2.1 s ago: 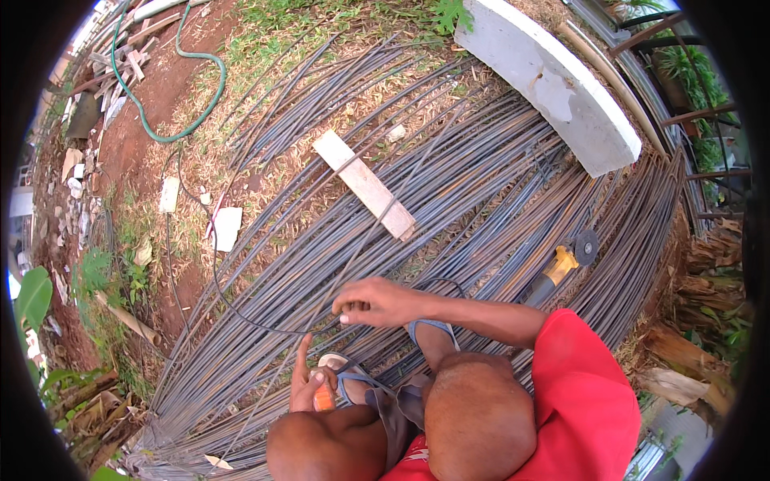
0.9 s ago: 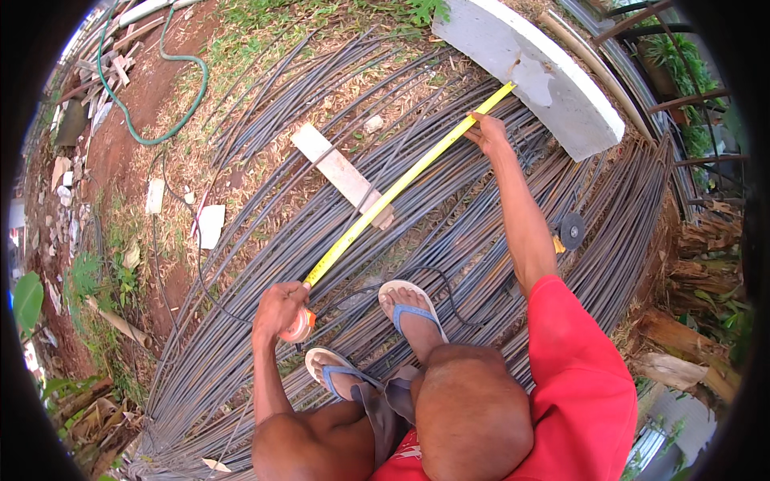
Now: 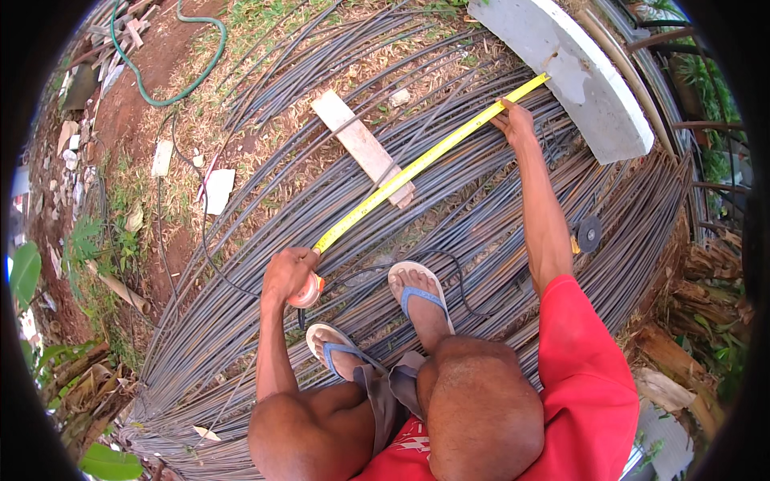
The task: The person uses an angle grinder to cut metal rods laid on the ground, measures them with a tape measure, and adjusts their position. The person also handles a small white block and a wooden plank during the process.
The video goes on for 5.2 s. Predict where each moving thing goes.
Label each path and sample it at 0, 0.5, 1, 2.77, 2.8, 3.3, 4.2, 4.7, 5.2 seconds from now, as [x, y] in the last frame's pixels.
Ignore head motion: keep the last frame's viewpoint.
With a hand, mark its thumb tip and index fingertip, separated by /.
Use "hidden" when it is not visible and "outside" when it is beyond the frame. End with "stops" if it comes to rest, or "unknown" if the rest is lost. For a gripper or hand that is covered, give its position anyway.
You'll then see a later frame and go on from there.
orange and white tape measure: [307, 290] [304, 288] [303, 288] [490, 264] stops
long steel rod: [356, 207] [356, 207] [356, 207] [356, 207] [356, 207] [286, 303] [234, 376] [378, 259] [383, 253]
long steel rod: [344, 125] [344, 125] [344, 125] [344, 125] [344, 125] [344, 125] [332, 149] [371, 159] [369, 148]
left hand: [317, 253]/[310, 266] [315, 251]/[309, 265] [315, 251]/[310, 267] [261, 310]/[252, 300] [260, 315]/[251, 306] [247, 388]/[249, 389] [232, 374]/[228, 371] [263, 367]/[262, 368] [263, 365]/[262, 366]
right hand: [501, 97]/[495, 99] [503, 101]/[498, 103] [505, 99]/[498, 102] [481, 270]/[491, 245] [483, 271]/[492, 247] [416, 182]/[413, 163] [304, 184]/[318, 173] [341, 180]/[355, 169] [349, 165]/[362, 152]

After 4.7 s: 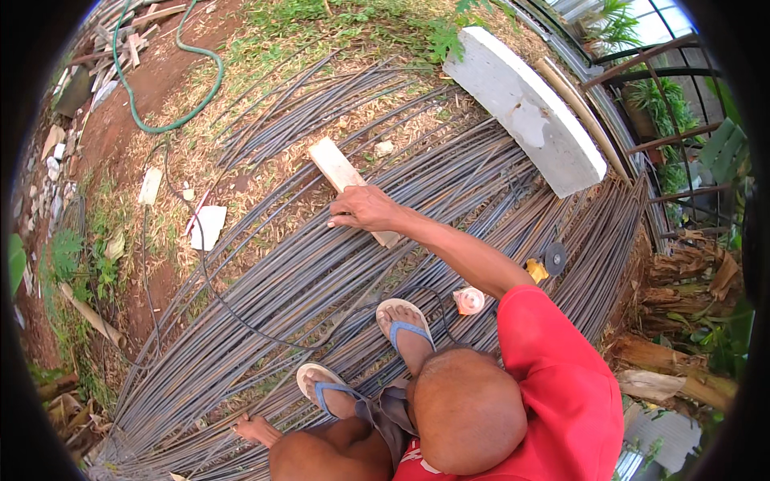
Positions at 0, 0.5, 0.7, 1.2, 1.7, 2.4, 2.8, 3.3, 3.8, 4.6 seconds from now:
long steel rod: [361, 301] [366, 296] [365, 293] [366, 300] [360, 278] [368, 292] [360, 299] [358, 302] [363, 294] [365, 299]
long steel rod: [354, 207] [351, 197] [350, 195] [351, 202] [344, 202] [353, 205] [366, 214] [371, 222] stops
left hand: [242, 416]/[241, 417] [242, 414]/[241, 415] [241, 415]/[242, 415] [235, 425]/[241, 426] [231, 421]/[236, 422] [255, 422]/[256, 417] [276, 441]/[280, 433] [298, 453]/[305, 447] [267, 428]/[277, 427] [289, 274]/[282, 264]
right hand: [329, 225]/[340, 215] [336, 211]/[346, 200] [336, 208]/[345, 194] [342, 210]/[335, 167] [338, 215]/[329, 167] [347, 219]/[340, 167] [364, 213]/[360, 173] [375, 209]/[372, 176] [374, 211]/[371, 181] [410, 203]/[412, 186]

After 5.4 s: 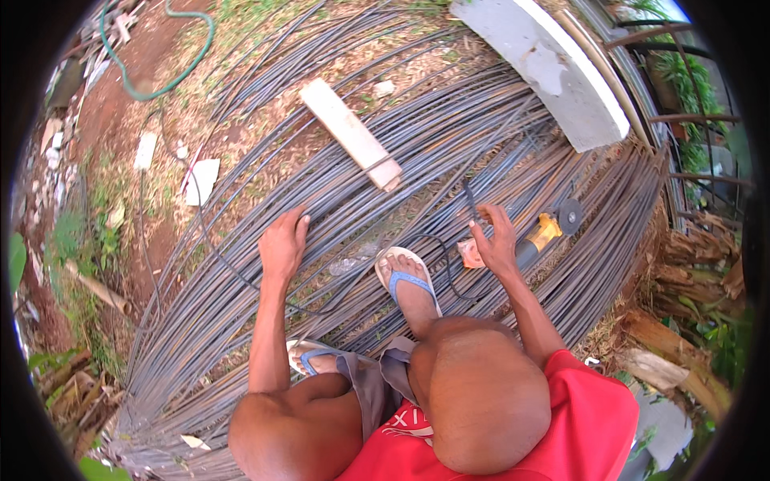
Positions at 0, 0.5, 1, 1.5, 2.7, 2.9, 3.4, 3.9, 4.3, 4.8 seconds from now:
yellow and black angle grinder: [544, 233] [544, 233] [548, 227] [546, 233] [439, 223] [459, 220] [448, 219] [449, 219] [449, 196] [439, 195]
left hand: [304, 219]/[300, 209] [302, 222]/[295, 228] [309, 224]/[300, 231] [311, 224]/[300, 223] [432, 266]/[418, 231] [427, 255]/[418, 229] [415, 249]/[413, 218] [430, 268]/[422, 238] [345, 204]/[331, 193] [341, 199]/[337, 198]
right hand: [472, 225]/[480, 208] [507, 245]/[516, 234] [522, 242]/[540, 237] [524, 236]/[531, 238] [461, 170]/[444, 166] [462, 157]/[453, 161] [464, 161]/[454, 162] [458, 190]/[461, 178] [464, 205]/[469, 167] [460, 204]/[462, 168]

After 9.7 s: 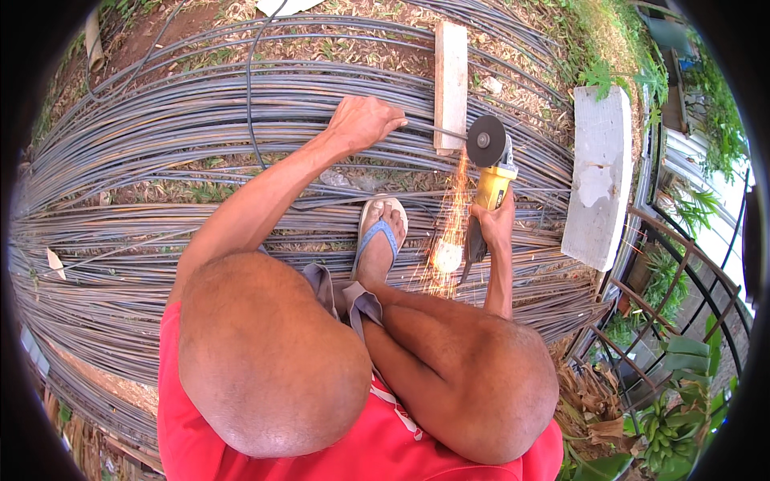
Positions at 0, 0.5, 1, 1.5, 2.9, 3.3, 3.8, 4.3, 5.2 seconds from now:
yellow and black angle grinder: [491, 190] [491, 187] [502, 207] [526, 252] [502, 263] [505, 261] [507, 253] [512, 246] [516, 247]
long steel rod: hidden hidden hidden [405, 187] [405, 187] [405, 187] [378, 192] [371, 184] [379, 186]
long steel rod: [450, 132] [450, 131] [449, 133] [534, 113] [520, 71] [470, 82] stops
left hand: [401, 124]/[394, 120] [401, 123]/[395, 120] [399, 123]/[392, 116] [505, 119]/[504, 106] [490, 46]/[487, 42] [366, 126]/[362, 116] [270, 227]/[270, 206] [245, 216]/[254, 204] [238, 227]/[251, 215]
right hand: [473, 205]/[493, 182] [474, 201]/[492, 182] [482, 216]/[500, 197] [506, 253]/[517, 245] [489, 263]/[499, 254] [491, 262]/[500, 254] [494, 257]/[505, 246] [497, 251]/[509, 238] [498, 248]/[509, 236]

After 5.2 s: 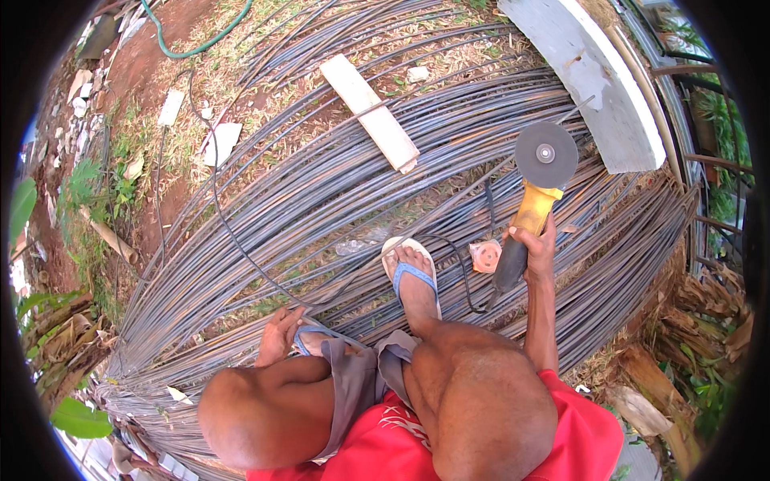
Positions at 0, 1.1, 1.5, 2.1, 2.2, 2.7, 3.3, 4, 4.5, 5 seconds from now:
yellow and black angle grinder: [534, 210] [495, 209] [485, 201] [471, 189] [471, 190] [471, 189] [476, 193] [482, 195] stops
long steel rod: [391, 228] [377, 218] [371, 213] [360, 218] [361, 218] [359, 222] [365, 220] [364, 224] stops
left hand: [298, 323]/[302, 310] [294, 296]/[295, 286] [289, 292]/[289, 282] [287, 290]/[290, 275] [286, 290]/[290, 275] [287, 291]/[291, 276] [291, 292]/[292, 284] [295, 291]/[296, 280] stops
right hand: [513, 225]/[523, 203] [484, 230]/[492, 193] [480, 225]/[489, 184] [470, 219]/[479, 178] [470, 218]/[479, 178] [470, 220]/[479, 177] [474, 219]/[481, 180] stops

